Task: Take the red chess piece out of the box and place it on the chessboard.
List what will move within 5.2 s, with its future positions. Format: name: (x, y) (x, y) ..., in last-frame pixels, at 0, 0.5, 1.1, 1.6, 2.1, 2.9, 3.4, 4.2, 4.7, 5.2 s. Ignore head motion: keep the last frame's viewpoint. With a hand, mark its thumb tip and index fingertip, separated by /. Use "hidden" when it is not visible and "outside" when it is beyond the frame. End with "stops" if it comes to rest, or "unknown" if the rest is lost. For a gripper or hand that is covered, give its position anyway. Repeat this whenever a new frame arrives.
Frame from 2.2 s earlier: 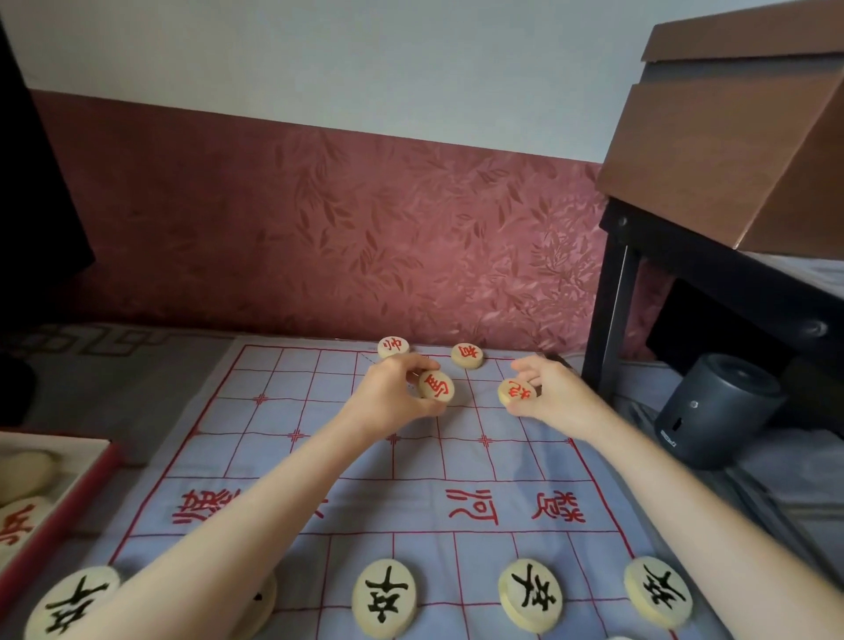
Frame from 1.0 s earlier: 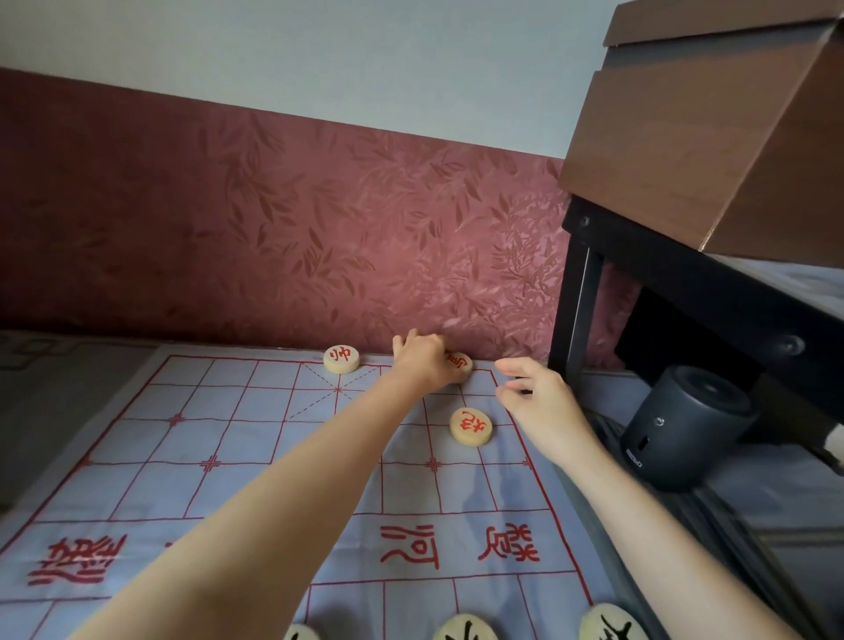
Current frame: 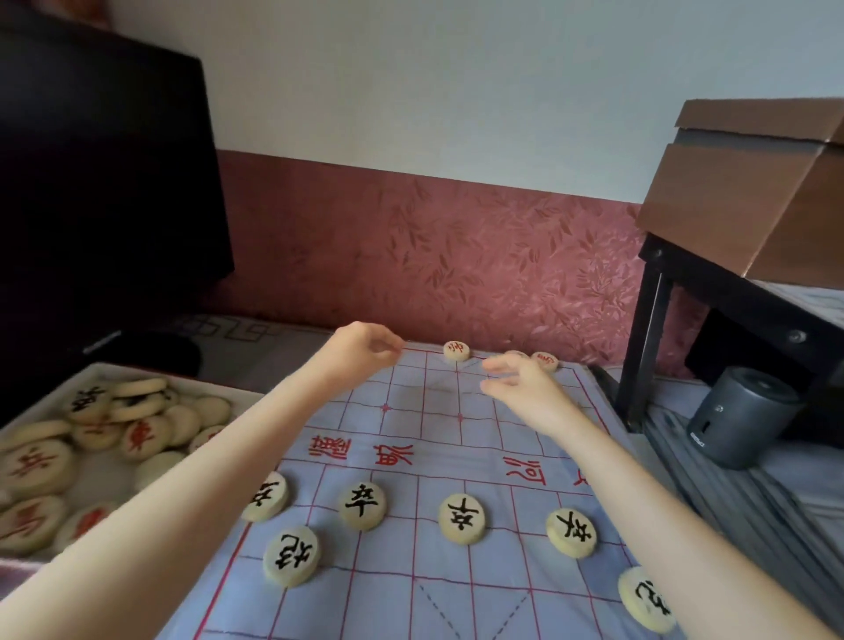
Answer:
red soldier chess piece: hidden hidden (162, 472) (159, 465) (148, 430) (307, 419) (476, 408) (532, 415) stops
red soldier chess piece: (208, 439) (208, 439) (206, 447) (212, 443) (218, 415) (367, 418) (567, 417) (611, 430) stops
left hand: (397, 352)/(406, 346) (199, 399)/(214, 375) (171, 469)/(191, 438) (177, 462)/(193, 439) (146, 427)/(166, 394) (323, 433)/(320, 389) (491, 416)/(476, 382) (545, 424)/(526, 393) (524, 414)/(500, 381) (296, 392)/(293, 377)
right hand: (481, 380)/(479, 363) (362, 399)/(363, 377) (208, 442)/(216, 413) (199, 453)/(215, 416) (203, 423)/(214, 381) (351, 431)/(364, 392) (552, 428)/(565, 401) (601, 433)/(609, 410) (581, 413)/(579, 390) (378, 409)/(377, 392)

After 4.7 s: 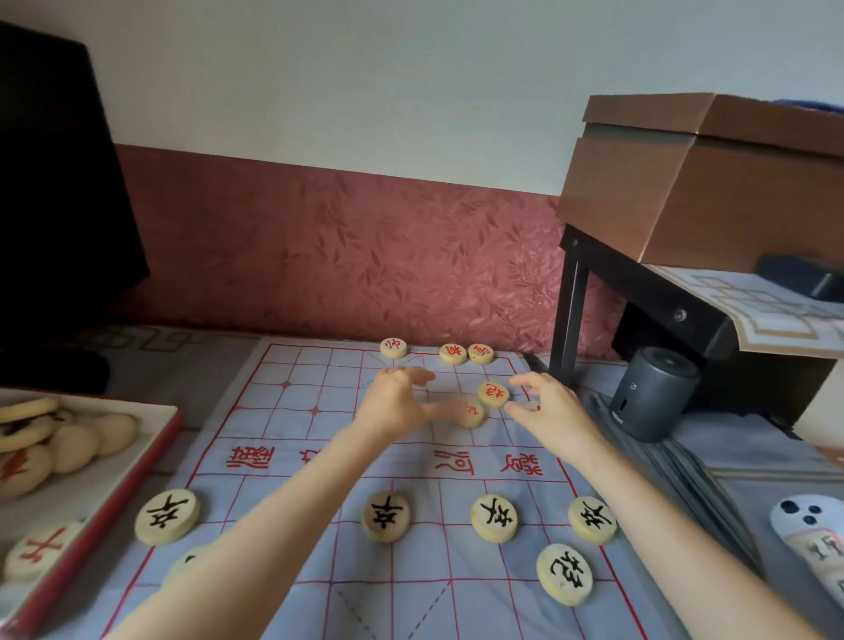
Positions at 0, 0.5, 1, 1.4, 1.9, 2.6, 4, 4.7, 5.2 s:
red chariot chess piece: outside outside outside outside outside (205, 417) (330, 355) (266, 336) (267, 340)
red advisor chess piece: (42, 549) (42, 549) (42, 549) (35, 554) (71, 479) (266, 412) (420, 349) hidden hidden
left hand: (453, 406)/(432, 375) (204, 402)/(203, 386) outside outside (25, 507)/(21, 456) (230, 421)/(224, 386) (343, 359)/(335, 338) (279, 342)/(262, 316) (278, 343)/(261, 327)
right hand: (508, 401)/(507, 378) (296, 413)/(297, 395) outside/(38, 502) (13, 582)/(42, 514) (51, 505)/(74, 443) (256, 430)/(267, 380) (413, 349)/(425, 340) (377, 333)/(373, 322) (374, 343)/(367, 332)

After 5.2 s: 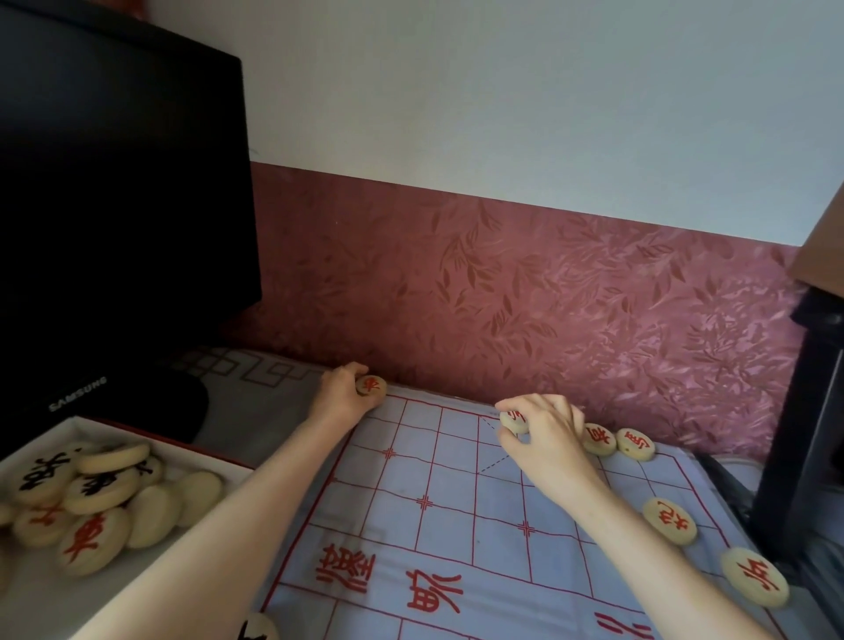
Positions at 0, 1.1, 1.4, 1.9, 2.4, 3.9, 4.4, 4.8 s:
red chariot chess piece: (94, 540) (94, 540) (87, 547) (76, 559) (63, 595) (186, 513) (392, 463) (391, 432)
red elephant chess piece: (153, 515) (153, 515) (153, 515) (147, 525) (160, 578) (298, 497) (458, 467) (469, 424)
left hand: (382, 392)/(365, 369) (212, 401)/(243, 388) (124, 507)/(149, 471) (95, 570)/(134, 503) (77, 603)/(91, 577) (208, 544)/(221, 468) (405, 486)/(404, 431) (405, 454)/(404, 410)
right hand: (502, 416)/(493, 400) (315, 463)/(313, 429) (149, 538)/(155, 516) (117, 548)/(131, 506) (116, 632)/(152, 548) (264, 535)/(287, 459) (439, 497)/(454, 441) (451, 447)/(463, 407)

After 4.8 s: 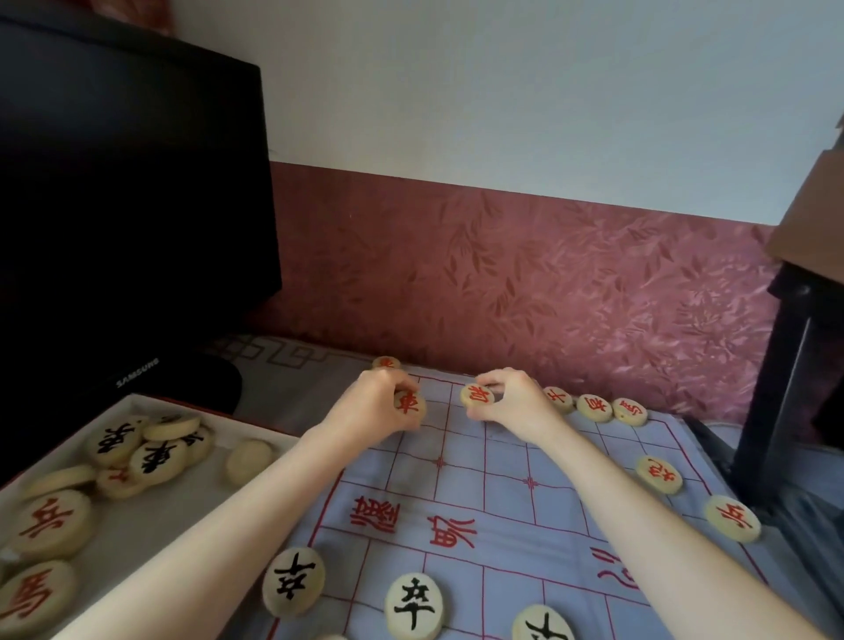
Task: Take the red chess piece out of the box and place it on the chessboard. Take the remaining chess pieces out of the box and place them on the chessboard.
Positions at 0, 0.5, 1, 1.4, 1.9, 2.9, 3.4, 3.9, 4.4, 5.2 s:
red chariot chess piece: (409, 402) (400, 401) (409, 395) (507, 399) (652, 401) (666, 416) stops
red elephant chess piece: (477, 396) (458, 376) stops
left hand: (421, 421)/(419, 384) (412, 415)/(409, 375) (421, 410)/(419, 370) (522, 412)/(516, 379) (659, 408)/(650, 403) (662, 400)/(652, 375) (587, 396)/(587, 377) (392, 405)/(402, 380) (179, 451)/(185, 402) (181, 442)/(193, 424)
right hand: (462, 415)/(472, 381) (439, 388)/(452, 366) (461, 383)/(469, 360) (595, 418)/(602, 396) (699, 450)/(706, 423) (721, 453)/(715, 427) (633, 440)/(633, 410) (502, 438)/(508, 404) (328, 466)/(335, 419) (236, 465)/(246, 436)

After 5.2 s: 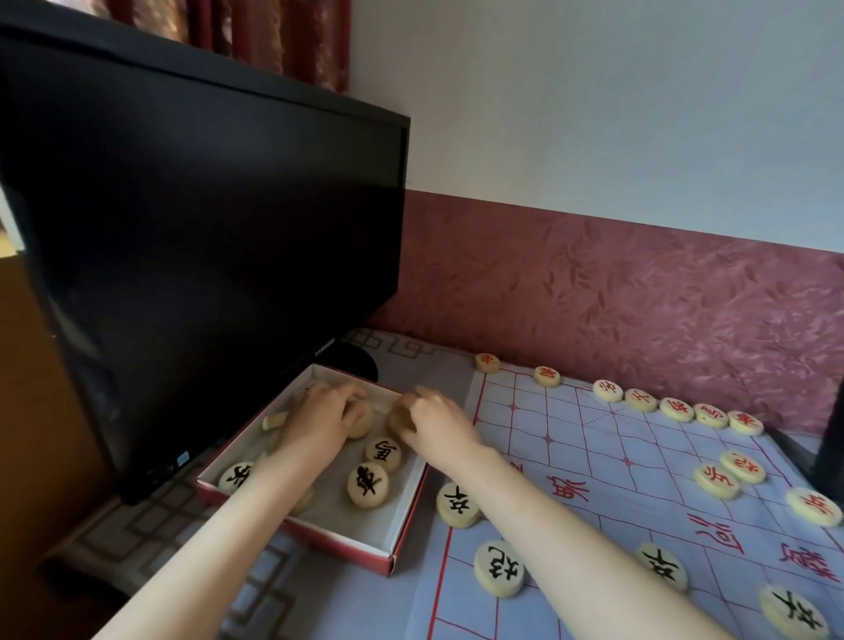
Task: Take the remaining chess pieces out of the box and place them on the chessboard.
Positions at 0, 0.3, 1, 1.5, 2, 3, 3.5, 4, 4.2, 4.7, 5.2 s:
red cannon chess piece: (401, 418) (404, 416) (414, 420) (438, 413) (463, 415) (573, 435) (515, 400) stops
black horse chess piece: (357, 418) (361, 433) (368, 426) (373, 434) (381, 406) (472, 410) (468, 403) (468, 420) (496, 477) outside outside
left hand: (362, 400)/(364, 389) (367, 412)/(373, 395) (374, 405)/(378, 390) (353, 444)/(393, 413) (387, 423)/(390, 379) (483, 433)/(480, 388) (481, 424)/(477, 382) (482, 444)/(480, 398) (513, 516)/(512, 454) outside/(527, 639) outside
right hand: (400, 421)/(401, 402) (418, 404)/(405, 388) (404, 431)/(411, 393) (427, 423)/(432, 388) (454, 430)/(460, 388) (566, 449)/(573, 415) (510, 401)/(518, 384) (518, 399)/(519, 387) (535, 417)/(525, 404) (566, 492)/(550, 472) (589, 514)/(569, 492)

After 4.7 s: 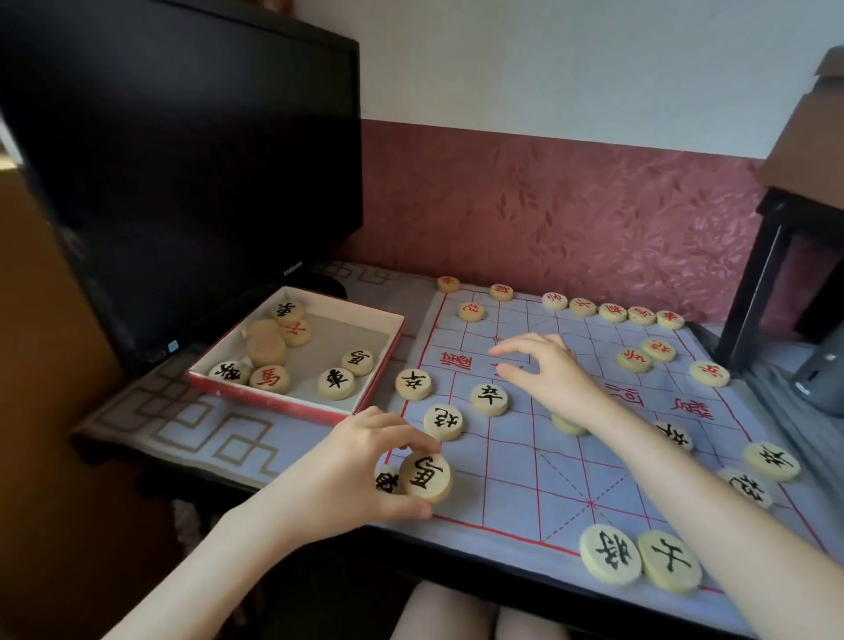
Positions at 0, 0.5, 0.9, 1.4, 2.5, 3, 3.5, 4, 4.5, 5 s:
black horse chess piece: (426, 476) (431, 500) stops
black horse chess piece: (357, 362) (357, 362) (357, 362) (357, 362) (473, 340) (776, 505) (822, 604) (829, 617) stops
black chariot chess piece: (336, 383) (336, 383) (336, 383) (336, 383) (415, 358) (629, 440) (717, 489) (794, 520) outside outside
left hand: (439, 511)/(451, 445) (445, 536)/(455, 466) (446, 554)/(454, 458) (340, 384)/(344, 360) (435, 368)/(423, 336) (652, 459)/(634, 411) (744, 518)/(727, 462) (824, 554)/(795, 502) outside outside
right hand: (497, 362)/(485, 349) (509, 370)/(495, 357) (499, 376)/(486, 361) (408, 364)/(396, 349) (462, 355)/(462, 316) (761, 531)/(754, 470) (801, 625)/(789, 567) outside outside outside

